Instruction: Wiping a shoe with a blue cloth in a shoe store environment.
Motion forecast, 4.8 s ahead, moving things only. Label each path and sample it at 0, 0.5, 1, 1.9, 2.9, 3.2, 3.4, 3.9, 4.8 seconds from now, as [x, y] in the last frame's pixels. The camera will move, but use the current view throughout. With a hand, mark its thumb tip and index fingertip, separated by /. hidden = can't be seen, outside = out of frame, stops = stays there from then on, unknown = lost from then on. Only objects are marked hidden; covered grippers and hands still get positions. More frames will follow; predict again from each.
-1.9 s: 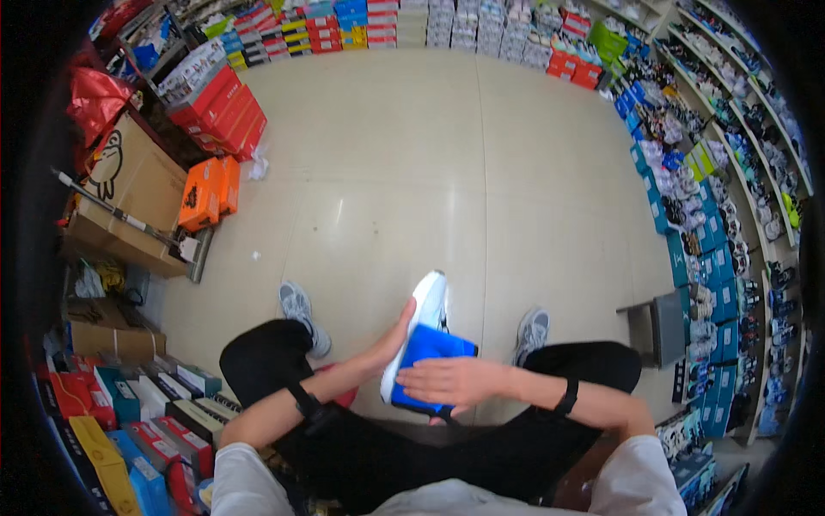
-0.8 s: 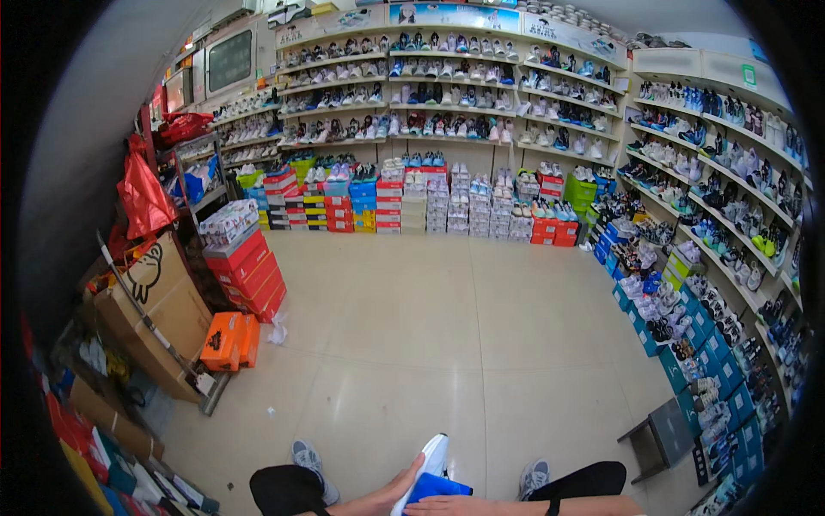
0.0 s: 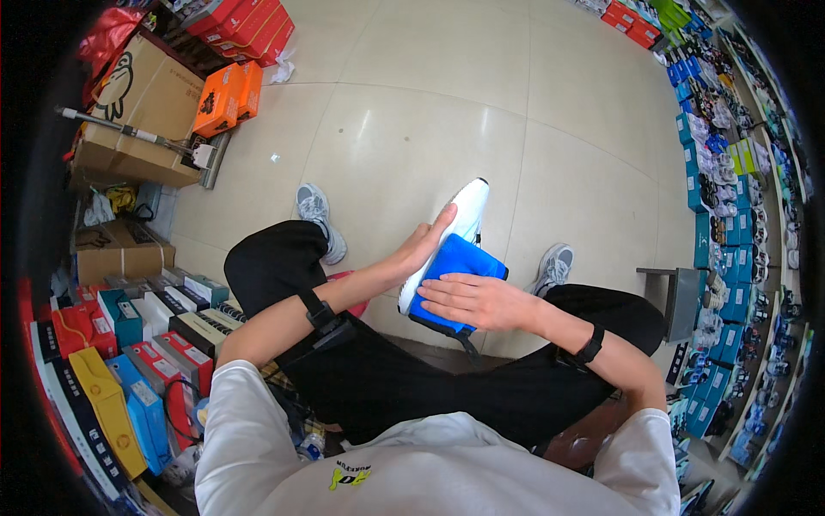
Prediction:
folded blue cloth: [459, 283] [474, 241] [488, 230] [474, 235] [472, 248] [487, 223] [473, 245] stops
left hand: [447, 206]/[453, 246] [448, 196]/[465, 236] [444, 197]/[465, 228] [439, 196]/[459, 231] [454, 208]/[457, 228] [447, 201]/[459, 239] [443, 196]/[457, 236] [445, 201]/[448, 237] [448, 200]/[455, 228]
right hand: [456, 313]/[425, 300] [472, 272]/[444, 255] [484, 264]/[456, 235] [471, 265]/[444, 245] [470, 278]/[443, 261] [488, 255]/[459, 226] [473, 278]/[445, 258] stops

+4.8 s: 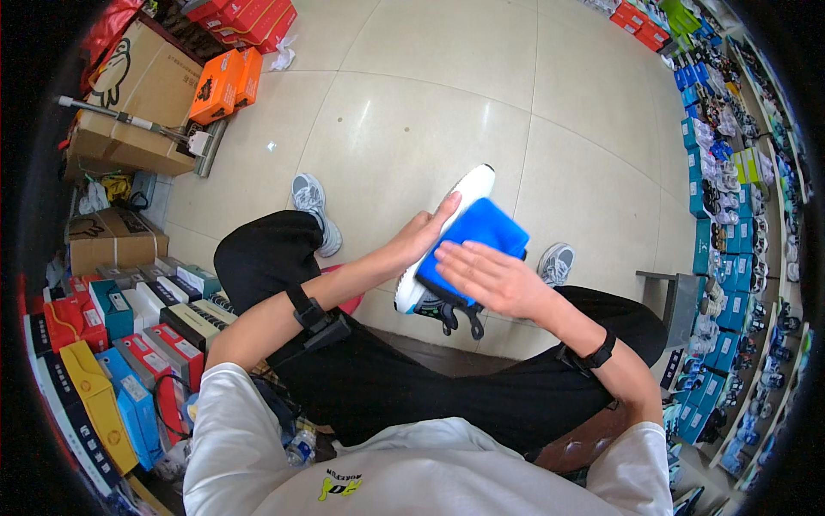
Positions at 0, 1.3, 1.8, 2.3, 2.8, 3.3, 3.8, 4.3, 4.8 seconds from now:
folded blue cloth: [473, 249] [498, 220] [484, 229] [500, 218] [500, 214] [488, 225] [492, 224] [473, 249] [471, 251]
left hand: [450, 198]/[456, 227] [451, 193]/[454, 239] [449, 197]/[451, 239] [453, 198]/[453, 240] [452, 198]/[449, 232] [448, 199]/[446, 228] [452, 204]/[442, 225] [454, 206]/[437, 223] [459, 199]/[438, 216]
right hand: [469, 283]/[443, 264] [490, 248]/[467, 222] [478, 263]/[454, 239] [493, 250]/[469, 220] [494, 245]/[470, 218] [484, 255]/[458, 229] [490, 260]/[462, 228] [471, 283]/[445, 263] [468, 285]/[445, 266]

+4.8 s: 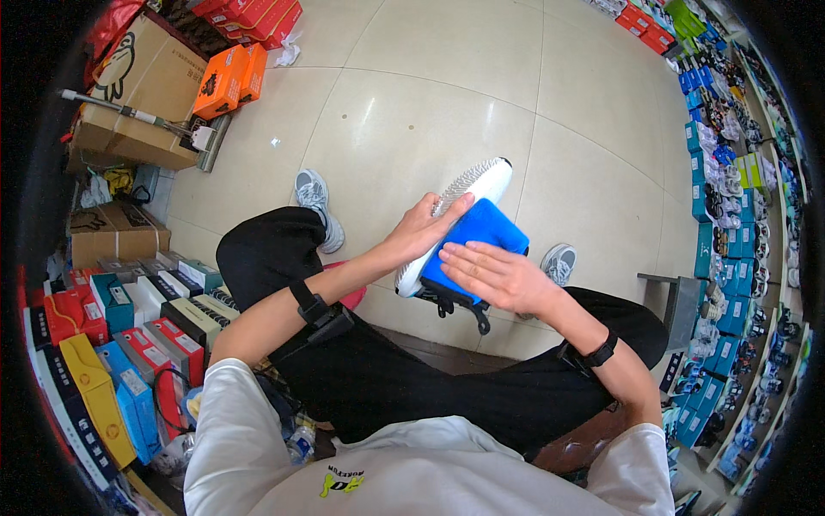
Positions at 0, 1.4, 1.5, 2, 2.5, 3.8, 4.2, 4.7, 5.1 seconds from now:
grey and teal sneaker with white sole: [452, 235] [450, 250] [451, 245] [453, 250] stops
folded blue cloth: [476, 250] [479, 255] [481, 250] [510, 215] [511, 216] [487, 240] [488, 235] [490, 234] [518, 208]
left hand: [465, 198]/[443, 214] [456, 200]/[461, 223] [461, 195]/[468, 223] [452, 184]/[474, 198] [457, 194]/[462, 206] [456, 194]/[471, 214] [460, 193]/[474, 211] [460, 195]/[474, 211] [456, 196]/[465, 205]
right hand: [472, 284]/[450, 264] [472, 287]/[452, 269] [473, 282]/[451, 264] [498, 246]/[482, 212] [499, 242]/[479, 214] [482, 264]/[461, 245] [481, 260]/[461, 241] [483, 257]/[464, 239] [506, 233]/[490, 206]

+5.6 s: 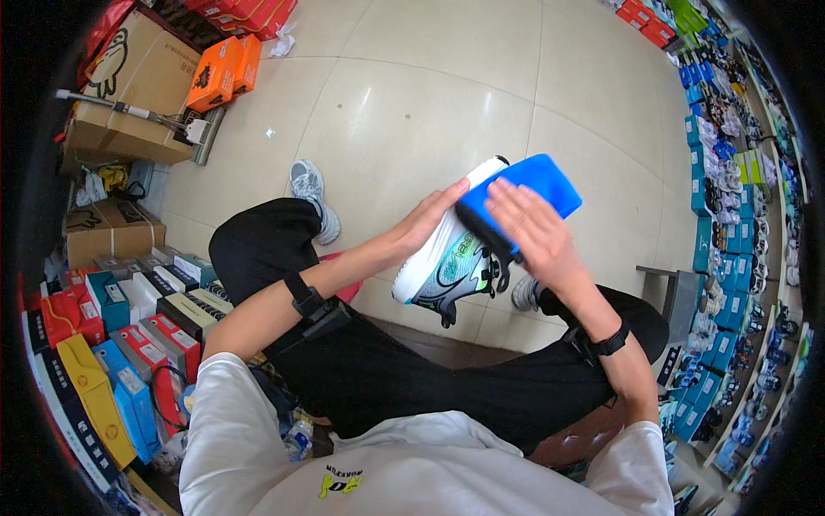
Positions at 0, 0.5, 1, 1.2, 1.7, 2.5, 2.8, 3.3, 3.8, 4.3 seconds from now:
folded blue cloth: [518, 204] [503, 219] [484, 232] [503, 210] [511, 208] [493, 211] [488, 227] [480, 230] [464, 232] [474, 230]
right hand: [504, 229]/[485, 204] [492, 248]/[468, 220] [479, 260]/[455, 239] [494, 240]/[472, 214] [495, 239]/[475, 212] [486, 245]/[460, 223] [480, 255]/[456, 236] [478, 259]/[452, 240] [463, 264]/[436, 244] [468, 257]/[444, 240]

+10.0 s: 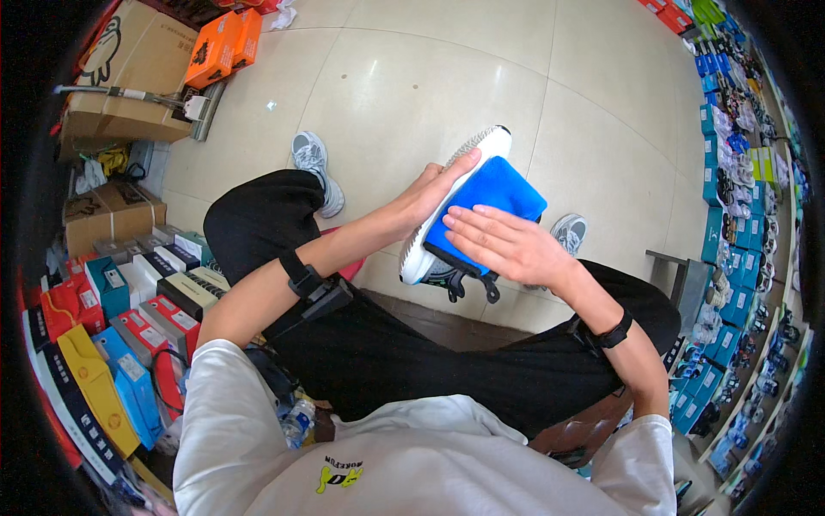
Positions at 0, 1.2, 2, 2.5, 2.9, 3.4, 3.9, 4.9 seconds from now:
grey and teal sneaker with white sole: [454, 217] [459, 212] [461, 216] [461, 210] [459, 197] [457, 193] [454, 187] [445, 165]
folded blue cloth: [486, 215] [511, 188] [509, 187] [518, 184] [512, 186] [520, 184] [511, 187] [497, 206]
left hand: [470, 150]/[473, 192] [465, 140]/[473, 177] [471, 142]/[477, 175] [468, 128]/[486, 157] [452, 117]/[474, 145] [431, 109]/[470, 134] [426, 110]/[464, 133] [388, 99]/[445, 113]
right hand: [483, 245]/[456, 224] [499, 220]/[476, 192] [500, 221]/[475, 191] [506, 215]/[482, 184] [504, 220]/[478, 190] [509, 217]/[485, 185] [502, 219]/[478, 192] [489, 240]/[464, 216]

